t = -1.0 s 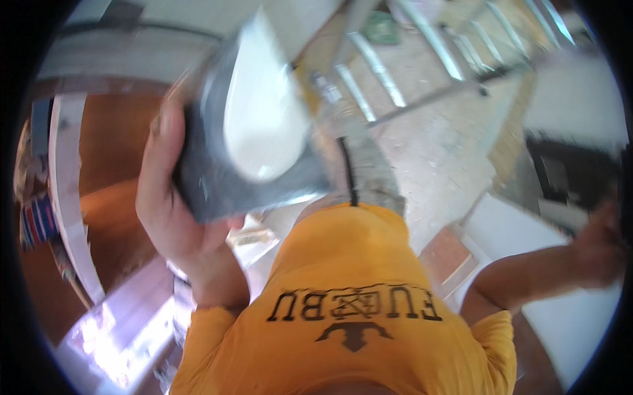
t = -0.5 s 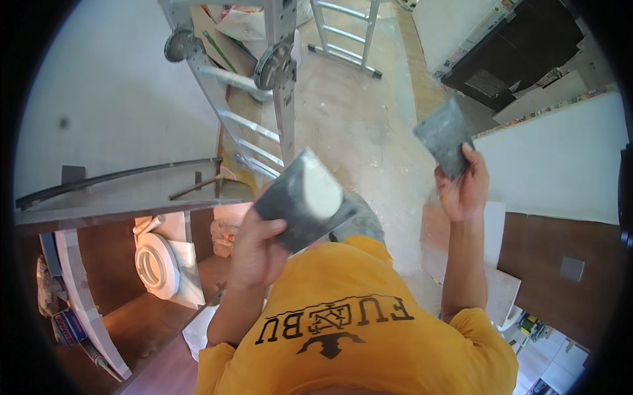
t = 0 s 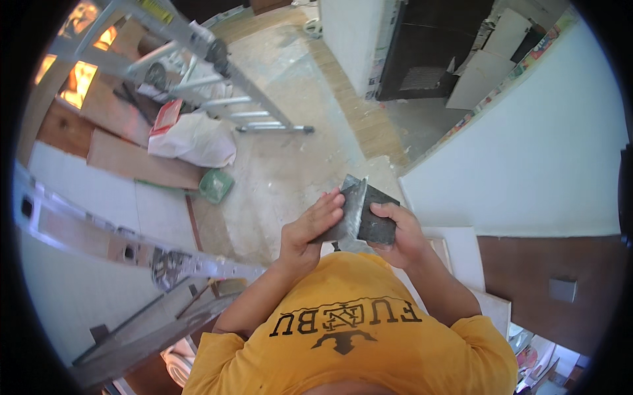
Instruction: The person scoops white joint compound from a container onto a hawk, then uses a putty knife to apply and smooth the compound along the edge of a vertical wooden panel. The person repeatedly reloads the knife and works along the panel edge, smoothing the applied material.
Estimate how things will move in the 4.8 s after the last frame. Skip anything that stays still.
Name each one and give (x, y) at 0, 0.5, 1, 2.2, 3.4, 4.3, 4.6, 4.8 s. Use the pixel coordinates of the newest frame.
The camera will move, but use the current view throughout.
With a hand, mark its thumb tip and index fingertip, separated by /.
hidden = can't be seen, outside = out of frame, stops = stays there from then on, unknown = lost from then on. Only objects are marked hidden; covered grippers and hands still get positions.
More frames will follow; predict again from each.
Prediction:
metal putty scraper blade: (341, 212) (417, 99) (424, 29) (488, 32) (464, 30) (312, 98) (280, 153) (268, 186)
metal putty scraper blade: (378, 214) (445, 106) (474, 48) (515, 54) (460, 24) (252, 179) (230, 200) (223, 208)
left hand: (327, 225)/(344, 210) (392, 98)/(420, 94) (417, 30)/(422, 30) (489, 28)/(491, 34) (470, 27)/(472, 35) (323, 104)/(311, 112) (295, 167)/(280, 169) (284, 200)/(270, 203)
right hand: (380, 205)/(362, 202) (454, 106)/(432, 93) (481, 50)/(477, 47) (520, 53)/(519, 59) (454, 21)/(469, 28) (242, 170)/(250, 190) (206, 198)/(216, 211) (202, 209)/(212, 217)

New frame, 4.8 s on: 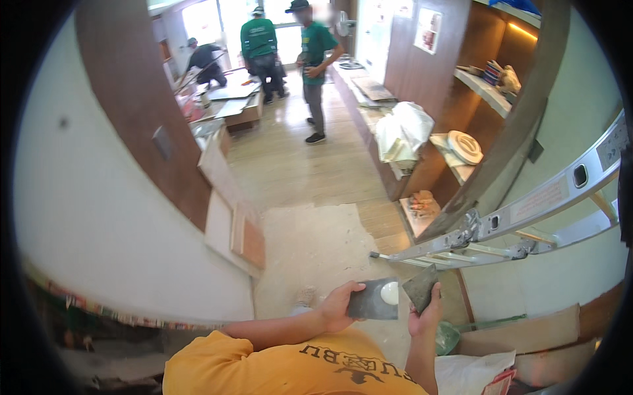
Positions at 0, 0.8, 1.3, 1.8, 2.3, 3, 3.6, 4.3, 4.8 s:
metal putty scraper blade: (374, 299) (362, 163) (407, 140) (434, 169) (437, 167) (484, 130) (485, 111) (493, 96) (492, 102)
metal putty scraper blade: (420, 288) (384, 185) (418, 159) (441, 199) (438, 207) (506, 167) (504, 149) (514, 128) (511, 131)
left hand: (361, 286)/(374, 286) (354, 165)/(359, 164) (393, 130)/(395, 135) (401, 131)/(406, 138) (381, 105)/(384, 113) (393, 45)/(397, 43) (470, 70)/(476, 69) (485, 85)/(491, 85) (423, 114)/(427, 117)
right hand: (439, 284)/(431, 280) (378, 173)/(374, 171) (416, 146)/(412, 145) (431, 172)/(433, 174) (429, 171)/(431, 171) (483, 134)/(484, 134) (485, 113)/(487, 115) (491, 94)/(496, 99) (493, 97)/(503, 108)

